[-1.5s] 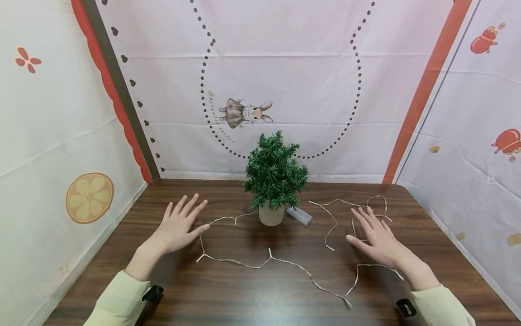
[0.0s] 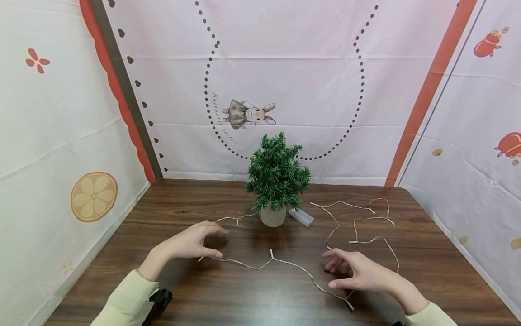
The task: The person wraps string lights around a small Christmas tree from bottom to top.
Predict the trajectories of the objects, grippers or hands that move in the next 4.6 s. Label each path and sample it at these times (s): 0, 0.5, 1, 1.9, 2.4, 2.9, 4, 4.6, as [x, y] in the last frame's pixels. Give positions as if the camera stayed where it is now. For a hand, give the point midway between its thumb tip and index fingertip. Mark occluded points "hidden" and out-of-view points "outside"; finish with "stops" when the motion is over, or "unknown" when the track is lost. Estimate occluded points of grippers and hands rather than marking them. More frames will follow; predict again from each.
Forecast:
white string lights: [306, 271] [306, 271] [306, 271] [301, 274] [306, 263] [311, 247] [325, 224] [330, 211]
left hand: [221, 245] [216, 256] [211, 262] [206, 263] [208, 254] [211, 236] [219, 213] [218, 201]
right hand: [323, 271] [327, 285] [332, 295] [338, 289] [350, 269] [362, 253] [392, 228] [413, 217]

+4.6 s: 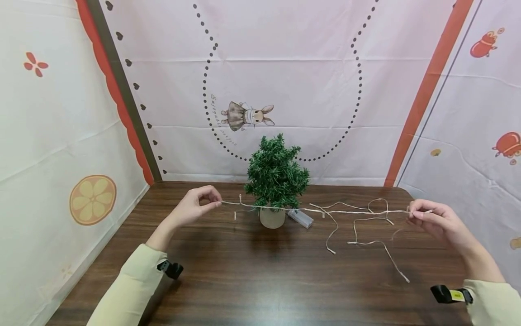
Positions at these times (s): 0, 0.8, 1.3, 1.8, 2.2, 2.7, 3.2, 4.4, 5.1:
white string lights: [330, 212] [337, 200] [338, 203] [339, 194] [338, 197] [338, 200] [339, 197] [339, 205] [341, 207]
left hand: [217, 203] [222, 184] [231, 176] [242, 180] [247, 180] [250, 186] [250, 188] [270, 166] [331, 168]
right hand: [412, 217] [431, 208] [433, 204] [443, 194] [442, 192] [442, 189] [450, 186] [425, 181] [410, 176]

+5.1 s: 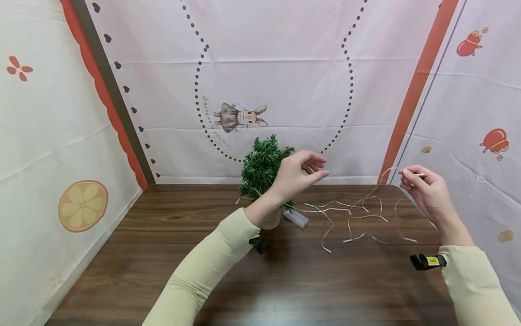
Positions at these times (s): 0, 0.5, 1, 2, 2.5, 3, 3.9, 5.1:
white string lights: [335, 206] [337, 204] [338, 204] [333, 203] [322, 186] [309, 187] [302, 184] [297, 194]
left hand: [324, 168] [347, 179] [358, 183] [339, 173] [327, 151] [314, 138] [284, 123] [250, 128]
right hand: [401, 174] [385, 175] [372, 176] [381, 180] [396, 178] [392, 173] [370, 160] [348, 141]

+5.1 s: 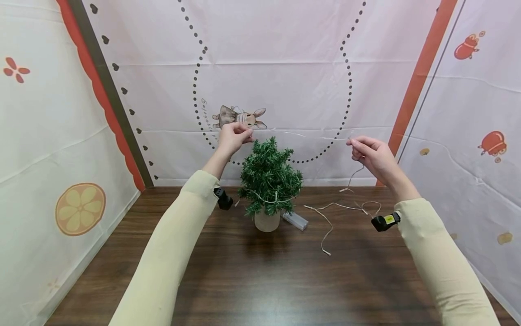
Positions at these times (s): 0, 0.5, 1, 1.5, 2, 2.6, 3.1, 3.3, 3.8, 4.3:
left hand: [249, 130] [241, 135] [239, 133] [245, 132] [266, 126] [301, 138] [287, 134] [276, 128] [251, 124] [236, 126]
right hand: [347, 143] [335, 138] [331, 137] [326, 134] [323, 131] [323, 125] [324, 124] [324, 125] [317, 131] [317, 135]

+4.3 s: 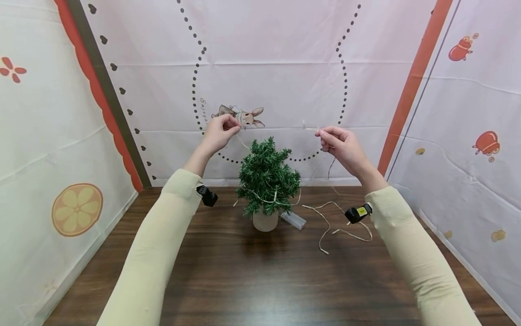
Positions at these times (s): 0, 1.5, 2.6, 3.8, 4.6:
white string lights: [299, 199] [287, 171] [294, 184] [300, 180] [313, 181]
left hand: [236, 126] [223, 175] [243, 187] [287, 172] [335, 166]
right hand: [316, 134] [318, 169] [350, 184] [354, 170] [345, 169]

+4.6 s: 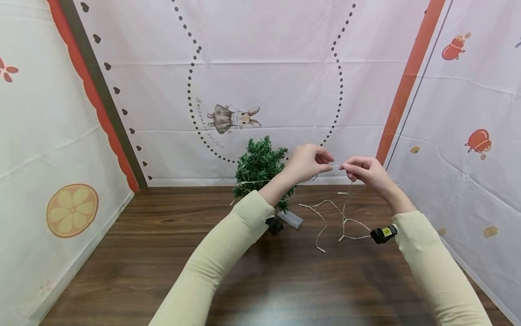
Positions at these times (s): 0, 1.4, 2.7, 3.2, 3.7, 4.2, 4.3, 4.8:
white string lights: [309, 180] [299, 177] [283, 177] [279, 178] stops
left hand: [331, 165] [310, 150] [275, 125] [264, 129] [256, 133] [244, 136] [242, 136] [239, 138]
right hand: [341, 168] [343, 169] [363, 164] [361, 159] [348, 145] [342, 139] stops

